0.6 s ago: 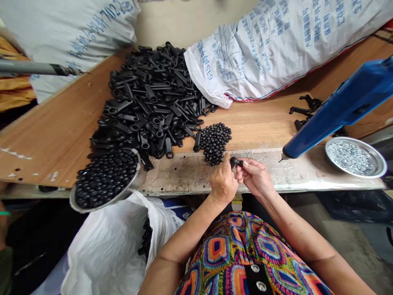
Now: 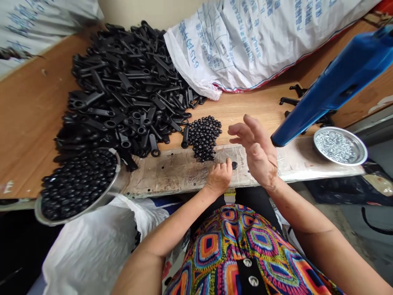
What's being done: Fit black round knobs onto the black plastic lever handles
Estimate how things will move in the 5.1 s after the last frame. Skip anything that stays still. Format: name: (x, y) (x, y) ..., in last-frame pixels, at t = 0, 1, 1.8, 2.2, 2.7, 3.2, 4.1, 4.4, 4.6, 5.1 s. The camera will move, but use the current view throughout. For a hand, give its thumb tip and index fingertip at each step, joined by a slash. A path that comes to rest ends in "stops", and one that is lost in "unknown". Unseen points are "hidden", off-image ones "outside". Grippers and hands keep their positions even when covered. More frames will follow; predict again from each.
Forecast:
black lever handle: (185, 136) (185, 136) (184, 132) (180, 137) (191, 165) (197, 166) (196, 167) (220, 165) (228, 167) (223, 168)
black round knob: hidden hidden hidden hidden (236, 162) (234, 167) (228, 171) (239, 167) (240, 170) (236, 174)
left hand: (227, 170)/(228, 160) (191, 151)/(186, 146) (189, 138)/(185, 138) (182, 146)/(182, 137) (177, 168)/(186, 157) (192, 162)/(199, 158) (196, 173)/(196, 174) (229, 165)/(228, 163) (240, 166)/(237, 160) (237, 170)/(234, 165)
right hand: (245, 144)/(241, 123) (265, 128)/(259, 129) (224, 133)/(223, 135) (221, 133)/(223, 134) (239, 163)/(239, 164) (242, 166)/(236, 161) (228, 174)/(223, 171) (243, 171)/(238, 161) (242, 175)/(237, 166) (237, 175)/(231, 170)

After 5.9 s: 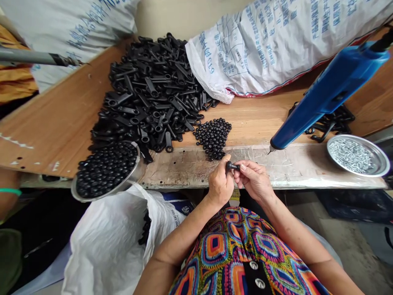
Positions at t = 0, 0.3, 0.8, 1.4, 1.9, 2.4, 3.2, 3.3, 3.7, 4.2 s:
black lever handle: (228, 167) (228, 168) (233, 164) (227, 157) (222, 151) hidden hidden hidden hidden hidden
black lever handle: (168, 140) (168, 140) (168, 140) (168, 140) (168, 140) (165, 136) (174, 148) (186, 150) (217, 161) (210, 164)
black round knob: hidden hidden hidden hidden hidden hidden (223, 153) (224, 156) (233, 168) (225, 170)
left hand: (230, 168)/(230, 156) (229, 169)/(227, 155) (228, 166)/(229, 155) (230, 166)/(230, 167) (206, 156)/(204, 144) (172, 143)/(170, 144) (177, 146)/(182, 146) (190, 149)/(192, 151) (227, 164)/(227, 158) (224, 166)/(222, 158)
right hand: (241, 167)/(237, 166) (239, 166)/(236, 168) (239, 159)/(237, 161) (226, 150)/(220, 145) (233, 150)/(232, 155) (233, 145)/(233, 143) (224, 157)/(223, 156) (225, 160)/(222, 157) (233, 174)/(234, 170) (228, 172)/(222, 170)

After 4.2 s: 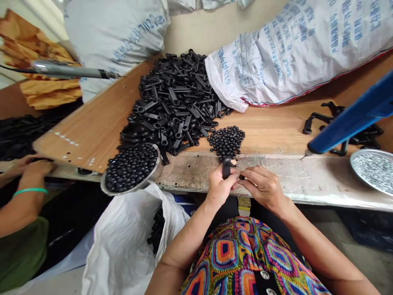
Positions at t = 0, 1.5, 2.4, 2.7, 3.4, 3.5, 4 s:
black lever handle: (227, 170) (240, 168) (241, 173) (292, 123) hidden hidden hidden
black lever handle: hidden hidden hidden hidden (195, 141) (194, 140) (207, 139)
left hand: (240, 173)/(238, 165) (234, 173)/(234, 161) (234, 175)/(236, 167) (195, 156)/(192, 149) (192, 138)/(189, 138) (190, 138)/(188, 138) (209, 143)/(207, 141)
right hand: (244, 179)/(239, 177) (247, 166)/(243, 169) (244, 178)/(242, 175) (280, 137)/(272, 139) (241, 154)/(241, 154) (242, 154)/(241, 154) (239, 164)/(236, 159)

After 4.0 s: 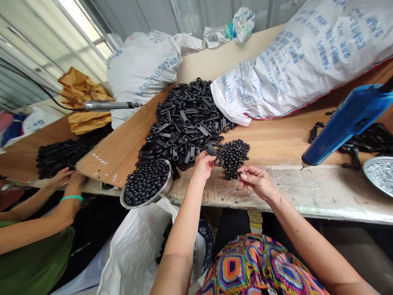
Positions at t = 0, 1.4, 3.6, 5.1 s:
black lever handle: (212, 153) (245, 173) hidden hidden
black round knob: (240, 174) (253, 174) hidden hidden
black lever handle: hidden hidden (200, 158) (246, 178)
black round knob: hidden hidden (241, 176) (253, 180)
left hand: (214, 157)/(213, 155) (242, 184)/(241, 168) (201, 164)/(197, 160) (242, 184)/(243, 170)
right hand: (243, 176)/(240, 172) (256, 175)/(252, 173) (243, 179)/(241, 179) (256, 181)/(252, 177)

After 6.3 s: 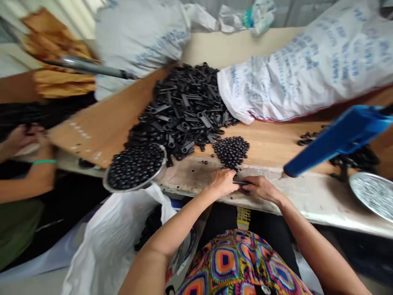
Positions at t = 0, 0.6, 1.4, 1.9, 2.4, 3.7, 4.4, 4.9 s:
black lever handle: hidden hidden (194, 158) (231, 165) (232, 171) (238, 179) (245, 187) (234, 181)
black round knob: hidden hidden hidden (247, 171) (247, 175) (247, 181) hidden hidden
left hand: (233, 183)/(230, 176) (186, 158)/(184, 156) (194, 164)/(194, 163) (246, 168)/(241, 166) (240, 176)/(242, 174) (233, 187)/(237, 172) (241, 190)/(243, 185) (228, 183)/(229, 179)
right hand: (245, 187)/(241, 185) (241, 174)/(237, 172) (241, 163)/(238, 161) (246, 175)/(250, 162) (246, 178)/(243, 174) (250, 181)/(247, 182) (253, 163)/(248, 149) (236, 184)/(232, 181)

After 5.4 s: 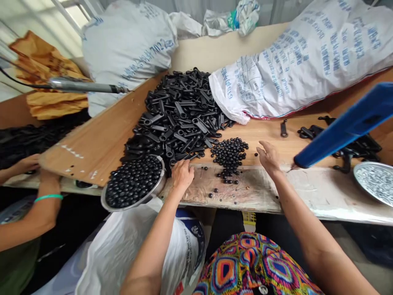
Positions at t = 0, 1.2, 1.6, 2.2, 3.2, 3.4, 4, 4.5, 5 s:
black lever handle: hidden hidden (230, 177) (231, 180) (251, 183) (252, 184) (257, 190) (253, 188) hidden
black round knob: hidden hidden (246, 176) (240, 180) (261, 184) (262, 185) (265, 191) hidden hidden
right hand: (260, 148)/(258, 142) (242, 166)/(239, 163) (248, 183)/(244, 173) (240, 185)/(235, 184) (261, 190)/(257, 183) (262, 190)/(259, 184) (265, 195)/(263, 192) (272, 174)/(268, 157) (248, 186)/(242, 177)

